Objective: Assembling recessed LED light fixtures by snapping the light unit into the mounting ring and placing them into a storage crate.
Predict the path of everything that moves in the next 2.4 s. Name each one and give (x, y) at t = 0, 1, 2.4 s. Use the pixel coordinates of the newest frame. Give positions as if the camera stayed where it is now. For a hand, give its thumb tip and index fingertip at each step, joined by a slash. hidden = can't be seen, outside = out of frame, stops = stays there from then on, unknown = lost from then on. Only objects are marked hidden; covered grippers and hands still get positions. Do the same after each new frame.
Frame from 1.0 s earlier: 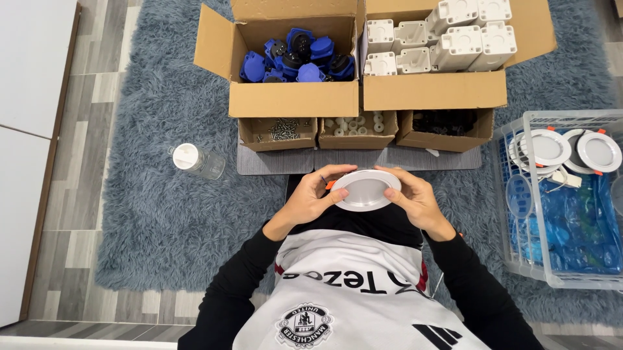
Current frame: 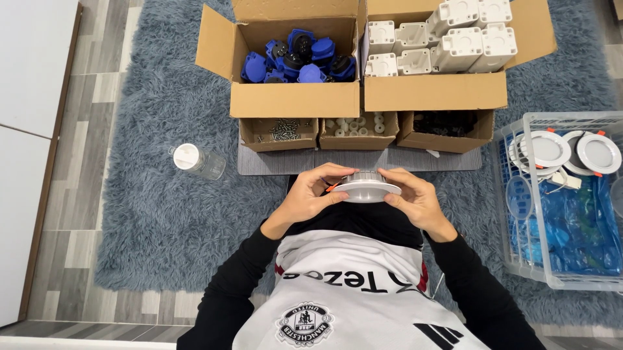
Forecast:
white round recessed LED light with orange clips: (366, 188) (371, 189) outside
left hand: (349, 196)/(353, 170) (355, 193)/(357, 167) (334, 178)/(336, 173)
right hand: (384, 195)/(381, 169) (388, 190)/(384, 170) outside

